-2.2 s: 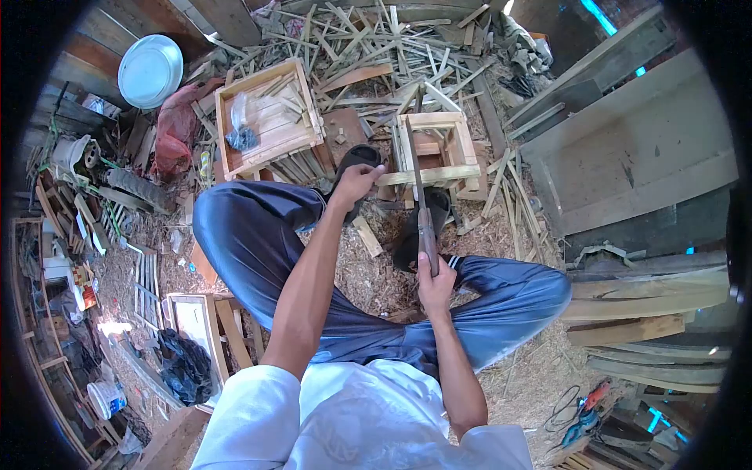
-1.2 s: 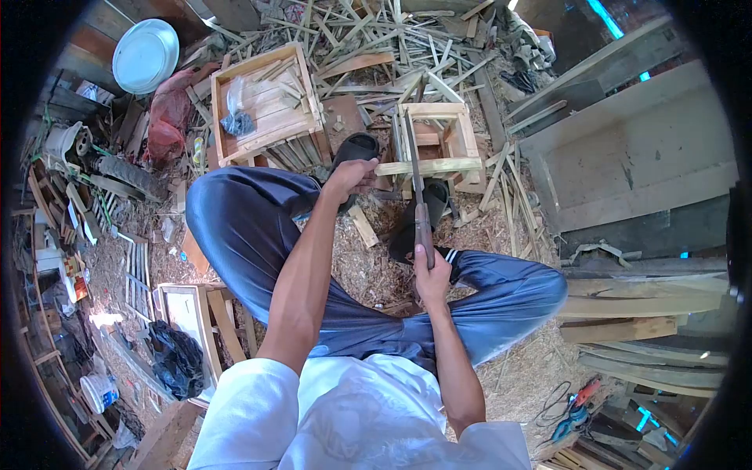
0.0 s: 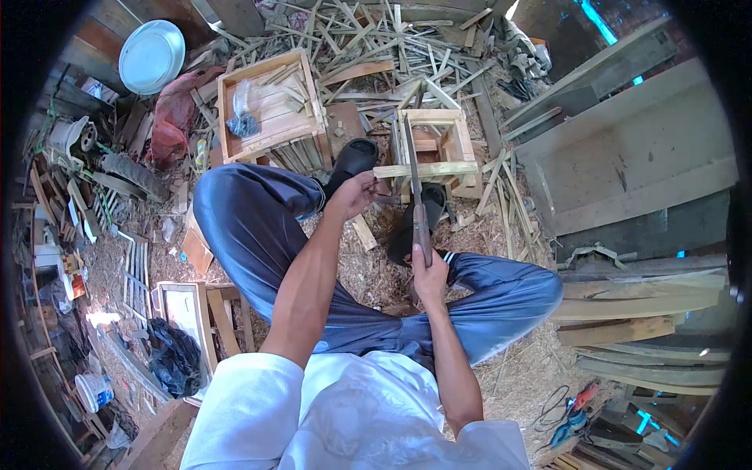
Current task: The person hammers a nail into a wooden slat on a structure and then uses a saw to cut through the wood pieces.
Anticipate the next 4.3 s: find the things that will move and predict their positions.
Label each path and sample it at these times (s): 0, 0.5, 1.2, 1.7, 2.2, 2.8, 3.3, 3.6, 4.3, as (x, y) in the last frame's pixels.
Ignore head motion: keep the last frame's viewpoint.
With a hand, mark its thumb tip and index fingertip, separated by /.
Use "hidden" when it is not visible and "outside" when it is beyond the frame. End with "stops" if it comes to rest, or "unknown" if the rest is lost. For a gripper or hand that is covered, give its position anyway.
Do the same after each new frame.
left hand: (373, 169)/(380, 171) (377, 175)/(379, 173) (374, 158)/(377, 152) (398, 169)/(392, 164) (400, 168)/(394, 162) (403, 169)/(396, 166) (401, 168)/(394, 166) stops
right hand: (416, 244)/(417, 251) (416, 245)/(415, 254) (416, 245)/(416, 253) (418, 243)/(418, 259) (437, 239)/(425, 262) (441, 243)/(429, 263) (429, 242)/(422, 261) (427, 242)/(422, 260) (427, 238)/(418, 250)

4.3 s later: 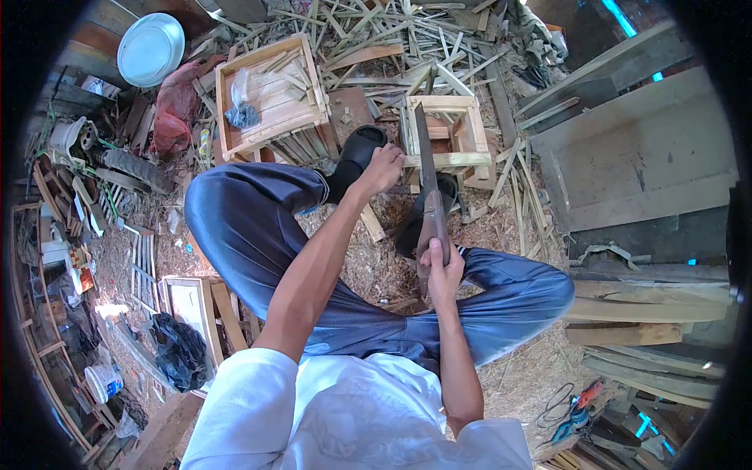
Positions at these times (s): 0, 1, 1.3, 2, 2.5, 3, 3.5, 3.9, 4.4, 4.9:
right hand: (436, 236)/(427, 248) (417, 238)/(419, 249) (416, 239)/(418, 249) (435, 236)/(431, 249) (427, 237)/(425, 252) (434, 234)/(432, 245) (434, 234)/(431, 245) (433, 236)/(429, 250) (428, 235)/(426, 253) (421, 236)/(420, 251)

